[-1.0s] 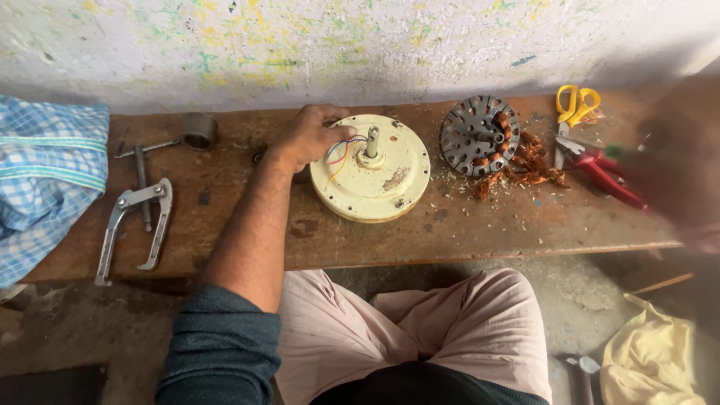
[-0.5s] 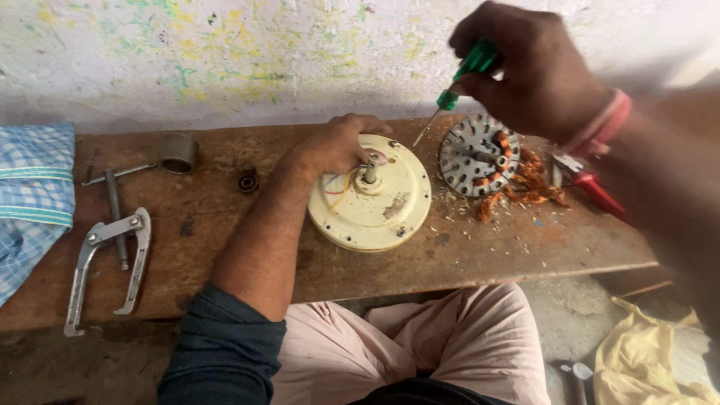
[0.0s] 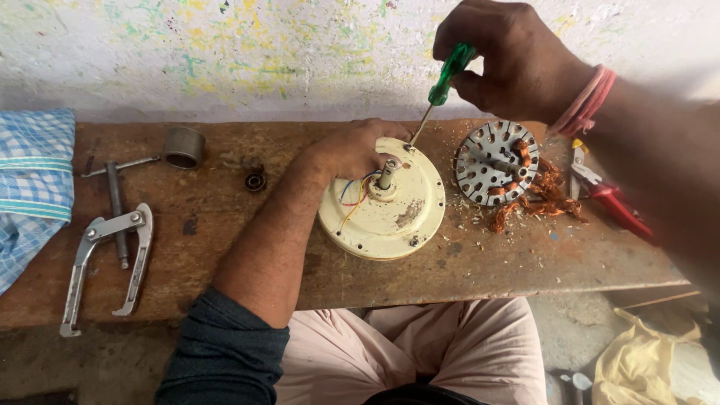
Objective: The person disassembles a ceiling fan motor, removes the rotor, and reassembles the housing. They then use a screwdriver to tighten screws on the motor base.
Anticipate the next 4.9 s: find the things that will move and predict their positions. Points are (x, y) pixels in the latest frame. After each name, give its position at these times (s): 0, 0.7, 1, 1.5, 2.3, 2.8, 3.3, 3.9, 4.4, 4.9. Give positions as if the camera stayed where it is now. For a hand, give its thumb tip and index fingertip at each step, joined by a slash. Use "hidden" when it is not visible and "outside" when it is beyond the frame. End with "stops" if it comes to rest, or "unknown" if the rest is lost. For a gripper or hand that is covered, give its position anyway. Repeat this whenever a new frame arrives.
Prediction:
green-handled screwdriver: (439, 94) (435, 104) (435, 95) (431, 97) (441, 106) (451, 120) (488, 119) (424, 91) (417, 92) (402, 88)
left hand: (395, 171)/(405, 140) (394, 172)/(406, 141) (389, 165)/(387, 136) (389, 167)/(386, 135) (397, 173)/(389, 146) (353, 230)/(318, 196) (377, 166)/(365, 133) (392, 165)/(391, 126) (391, 164)/(390, 132) (395, 167)/(385, 138)
right hand: (458, 77)/(447, 55) (447, 88)/(432, 85) (436, 74)/(434, 49) (440, 82)/(439, 39) (443, 76)/(454, 38) (458, 106)/(474, 59) (497, 101)/(525, 54) (430, 80)/(437, 45) (422, 80)/(420, 53) (385, 64)/(411, 34)

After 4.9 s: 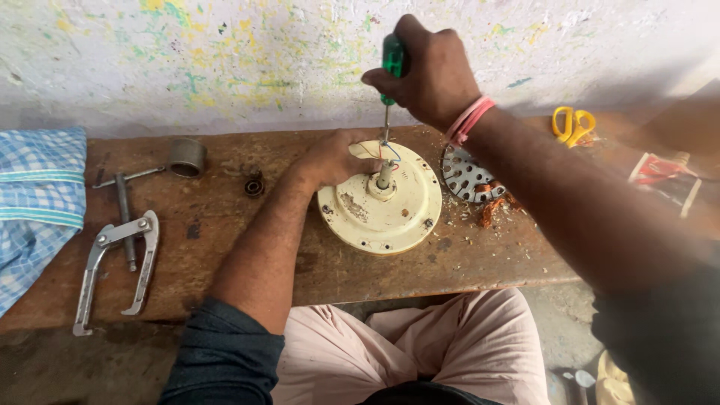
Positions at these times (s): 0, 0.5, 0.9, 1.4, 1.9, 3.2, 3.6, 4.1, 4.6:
green-handled screwdriver: (388, 94) (401, 89) (397, 95) (394, 90) (406, 90) (397, 91) (400, 93) (427, 108) (469, 190)
left hand: (386, 169)/(377, 144) (388, 168)/(377, 148) (388, 168)/(379, 146) (387, 166)/(378, 145) (386, 167)/(381, 139) (386, 168)/(384, 142) (390, 173)/(385, 143) (361, 205)/(308, 173) (362, 152)/(347, 144)
right hand: (371, 74)/(394, 46) (387, 65)/(402, 34) (393, 84)/(373, 45) (396, 71)/(382, 30) (391, 57)/(418, 36) (395, 74)/(386, 46) (391, 74)/(394, 38) (425, 82)/(438, 50) (469, 168)/(498, 138)

